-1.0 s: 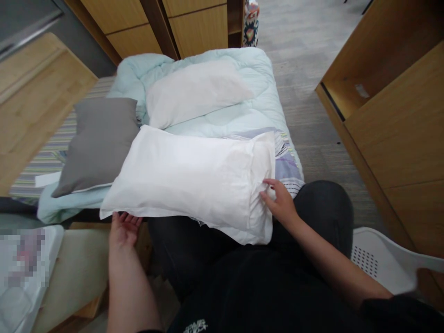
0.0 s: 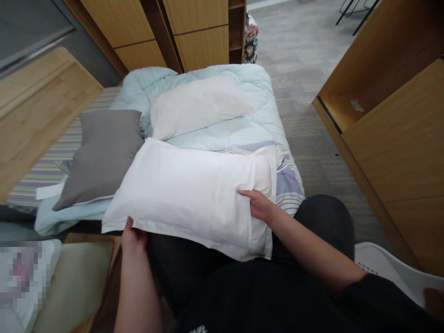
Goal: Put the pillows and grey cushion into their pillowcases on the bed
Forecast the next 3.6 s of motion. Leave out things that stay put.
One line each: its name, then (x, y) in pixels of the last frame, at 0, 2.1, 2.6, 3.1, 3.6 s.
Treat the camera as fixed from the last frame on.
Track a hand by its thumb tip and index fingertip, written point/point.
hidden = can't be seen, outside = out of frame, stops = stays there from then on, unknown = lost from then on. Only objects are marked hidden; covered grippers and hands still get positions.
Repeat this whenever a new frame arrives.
white pillow in white pillowcase: (196, 196) (235, 192) (252, 196) (179, 85) (183, 115)
purple patterned pillowcase: (287, 179) (287, 179) (287, 179) (287, 179) (228, 187)
left hand: (134, 215)/(137, 209) (170, 190)/(163, 189) (147, 191)/(144, 192) (114, 111)/(104, 118) (195, 190)/(190, 184)
right hand: (238, 193)/(231, 192) (295, 165)/(304, 164) (348, 154)/(333, 157) (260, 86)/(253, 89) (260, 191)/(261, 182)

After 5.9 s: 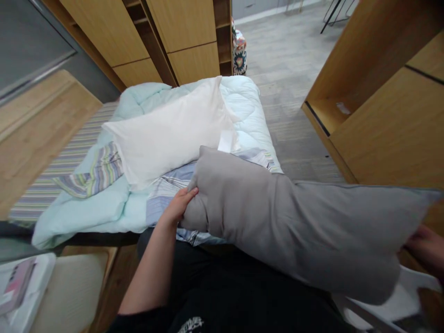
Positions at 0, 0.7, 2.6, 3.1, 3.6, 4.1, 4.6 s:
grey cushion: (298, 220) (265, 236) (289, 211) (296, 224) (306, 241) (291, 242) (289, 246)
purple patterned pillowcase: (173, 190) (173, 190) (195, 207) (204, 209) (198, 192) (200, 202) (198, 195)
left hand: (197, 188)/(199, 191) (236, 190)/(231, 194) (208, 191)/(209, 193) (235, 179)/(231, 179) (237, 181)/(234, 176) (231, 177)/(227, 177) (244, 185)/(244, 186)

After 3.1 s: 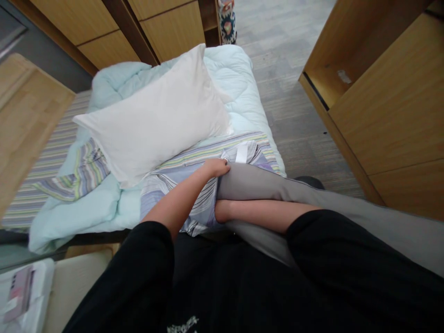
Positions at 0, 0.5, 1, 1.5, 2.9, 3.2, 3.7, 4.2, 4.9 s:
grey cushion: (294, 209) (304, 228) (288, 227) (286, 230) (260, 195) (274, 192) (274, 202) (268, 200) (265, 207)
purple patterned pillowcase: (198, 202) (189, 185) (192, 197) (189, 189) (229, 126) (250, 131) (241, 142) (250, 116) (234, 146)
left hand: (229, 167)/(225, 167) (232, 169)/(228, 164) (223, 166)/(220, 166) (238, 174)/(238, 175) (213, 155)/(217, 149) (231, 158)/(236, 150) (219, 166)/(221, 162) (211, 168)/(215, 165) (212, 165)/(216, 167)

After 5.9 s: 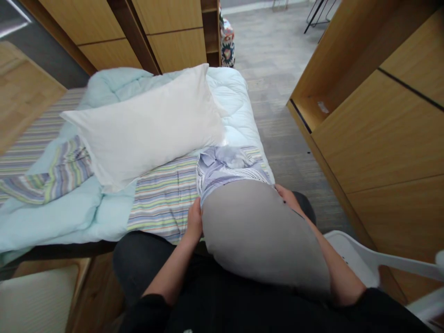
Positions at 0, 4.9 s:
grey cushion: (260, 231) (270, 251)
purple patterned pillowcase: (232, 167) (241, 158)
left hand: (205, 203)/(205, 201) (201, 205)/(192, 212)
right hand: (270, 191)/(271, 191) (294, 182)/(288, 185)

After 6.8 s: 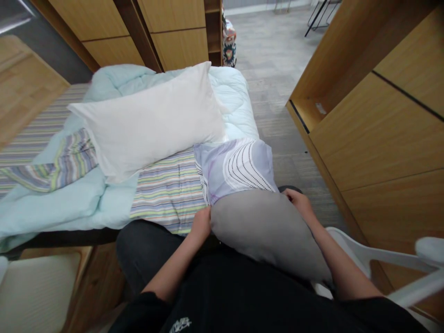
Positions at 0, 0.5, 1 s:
grey cushion: (264, 229) (278, 249) (278, 246)
purple patterned pillowcase: (237, 168) (255, 161) (254, 184)
left hand: (211, 215)/(213, 217) (204, 219)/(203, 226) (212, 232)/(212, 236)

